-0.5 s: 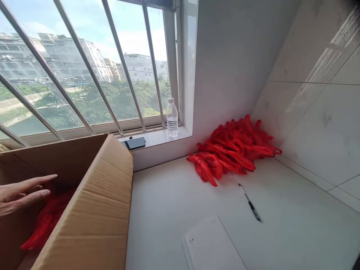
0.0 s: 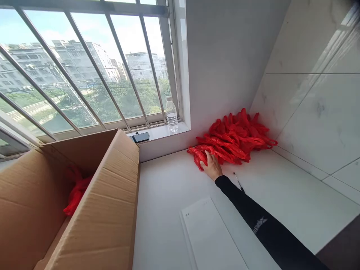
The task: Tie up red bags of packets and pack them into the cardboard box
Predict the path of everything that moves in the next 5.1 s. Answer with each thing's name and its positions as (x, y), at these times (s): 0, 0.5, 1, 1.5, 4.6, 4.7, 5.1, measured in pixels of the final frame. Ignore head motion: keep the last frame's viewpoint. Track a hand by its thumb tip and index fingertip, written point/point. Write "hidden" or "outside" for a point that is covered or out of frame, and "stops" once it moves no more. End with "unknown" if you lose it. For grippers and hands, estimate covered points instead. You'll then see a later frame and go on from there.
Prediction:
red plastic bag of packets: (199, 156) (211, 191) (219, 265) (214, 265) outside outside outside
right hand: (201, 160)/(204, 153) (218, 183)/(214, 184) (242, 265)/(241, 261) (238, 254)/(230, 245) outside unknown

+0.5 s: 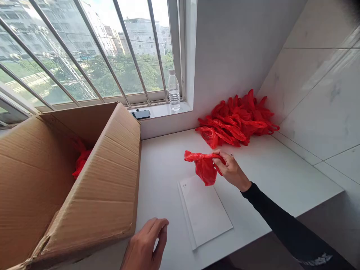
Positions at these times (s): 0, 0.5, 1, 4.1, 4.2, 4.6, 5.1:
red plastic bag of packets: (205, 167) (206, 223) (202, 223) (199, 235) (201, 237) (206, 239) (205, 238)
left hand: (167, 232)/(171, 230) (192, 218)/(195, 217) (178, 228)/(181, 223) (187, 226)/(186, 223) (188, 227)/(187, 224) (191, 232)/(189, 228) (187, 226)/(186, 225)
right hand: (213, 158)/(209, 160) (226, 221)/(226, 217) (223, 214)/(218, 208) (207, 224)/(201, 228) unknown

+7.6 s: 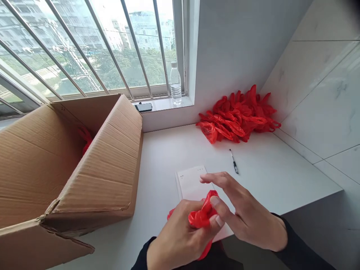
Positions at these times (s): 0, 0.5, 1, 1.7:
red plastic bag of packets: (202, 224) (194, 227) (195, 227) (196, 212)
left hand: (219, 217)/(205, 234) (197, 194)/(202, 214) (199, 215)/(205, 211) (173, 219)/(178, 200)
right hand: (215, 202)/(201, 192) (210, 203)/(203, 200) (196, 220)/(189, 192) (215, 188)/(214, 191)

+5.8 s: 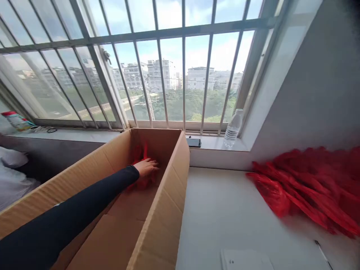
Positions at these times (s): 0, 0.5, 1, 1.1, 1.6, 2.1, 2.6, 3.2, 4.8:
red plastic bag of packets: hidden hidden (290, 216) (299, 262) outside outside outside outside outside

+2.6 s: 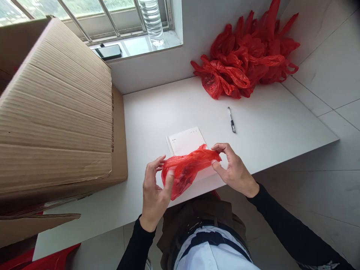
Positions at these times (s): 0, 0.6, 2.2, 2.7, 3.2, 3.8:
red plastic bag of packets: (186, 170) (189, 166) (188, 175) (184, 182) (183, 184) (184, 188)
left hand: (172, 171)/(168, 159) (170, 168)/(167, 161) (174, 166)/(175, 173) (162, 175)/(165, 182) (160, 180)/(158, 183) (166, 183)/(163, 189)
right hand: (213, 160)/(212, 150) (211, 167)/(218, 173) (191, 177)/(182, 181) unknown

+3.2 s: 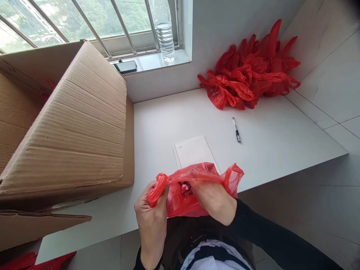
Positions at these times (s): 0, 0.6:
left hand: (169, 186)/(167, 188) (175, 189)/(171, 195)
right hand: (194, 187)/(183, 185) (200, 194)/(188, 183)

